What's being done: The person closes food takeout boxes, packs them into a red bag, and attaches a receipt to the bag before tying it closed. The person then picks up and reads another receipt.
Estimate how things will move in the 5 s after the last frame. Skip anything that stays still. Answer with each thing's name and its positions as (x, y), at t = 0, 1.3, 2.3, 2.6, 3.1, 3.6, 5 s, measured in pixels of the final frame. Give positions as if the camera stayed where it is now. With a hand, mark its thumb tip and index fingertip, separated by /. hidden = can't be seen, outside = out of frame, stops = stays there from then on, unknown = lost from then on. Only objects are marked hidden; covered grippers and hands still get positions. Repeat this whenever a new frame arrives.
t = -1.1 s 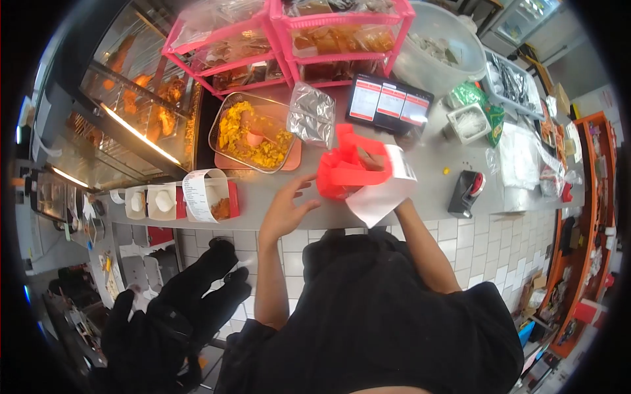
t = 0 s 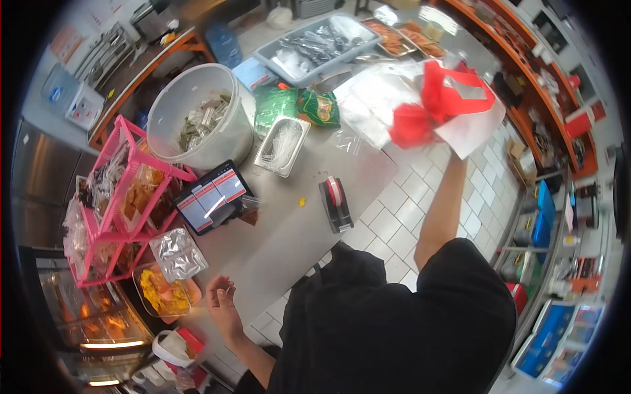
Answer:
long white printed receipt: (168, 350) (168, 355) (142, 366) (139, 349) (145, 341) (148, 343) (164, 330)
red takeout box with chicken and rice: (184, 346) (181, 343) (232, 309) (249, 297) (262, 279) hidden hidden
left hand: (218, 290)/(218, 280) (163, 354)/(147, 349) (148, 389)/(128, 365) (128, 372)/(121, 341) (128, 362)/(124, 330) (132, 365)/(128, 330) (143, 344)/(125, 326)
right hand: (429, 107)/(447, 99) (236, 239)/(233, 229) (189, 327)/(182, 314) (234, 286)/(235, 279) (248, 268)/(257, 262) (233, 291)/(239, 284) (185, 353)/(191, 352)

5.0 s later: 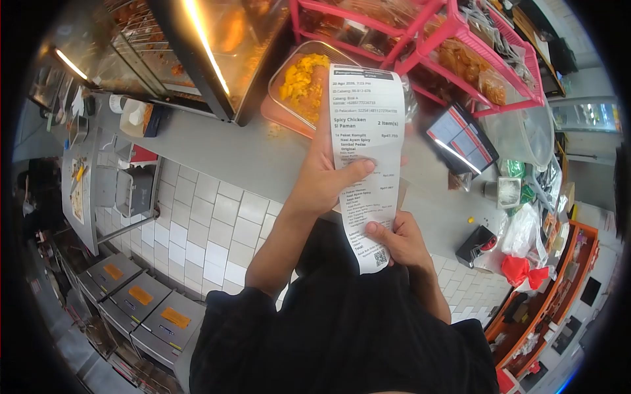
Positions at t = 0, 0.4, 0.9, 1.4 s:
long white printed receipt: (368, 165) (383, 183) (512, 186) (524, 169)
left hand: (376, 160)/(345, 83) (375, 124)/(369, 84) (528, 154)/(525, 148) (538, 145)/(520, 132)
right hand: (368, 225)/(359, 224) (409, 241)/(401, 233) (519, 243)/(513, 235) (548, 231)/(549, 231)

